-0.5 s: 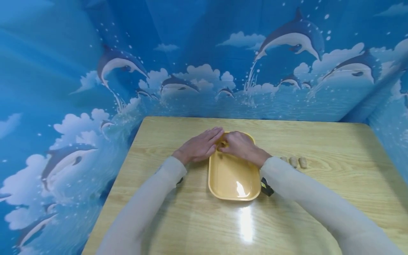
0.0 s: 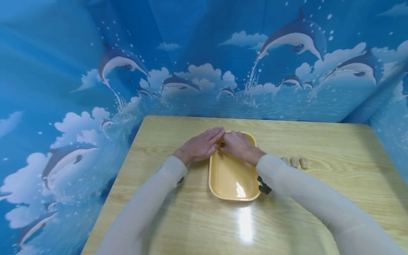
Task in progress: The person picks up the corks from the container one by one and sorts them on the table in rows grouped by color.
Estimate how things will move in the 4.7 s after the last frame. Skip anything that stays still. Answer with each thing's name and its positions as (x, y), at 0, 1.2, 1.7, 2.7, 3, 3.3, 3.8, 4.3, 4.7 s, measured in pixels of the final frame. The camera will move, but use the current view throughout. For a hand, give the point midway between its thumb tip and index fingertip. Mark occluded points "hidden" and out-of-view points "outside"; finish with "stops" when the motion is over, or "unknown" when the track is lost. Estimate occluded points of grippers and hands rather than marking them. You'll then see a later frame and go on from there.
brown cork: (221, 146) (225, 154) (223, 156) (233, 156) (240, 156) (245, 156) (258, 157) (276, 160) (286, 163)
right hand: (220, 144) (225, 155) (222, 160) (232, 158) (240, 158) (245, 157) (259, 157) (276, 161) (286, 165)

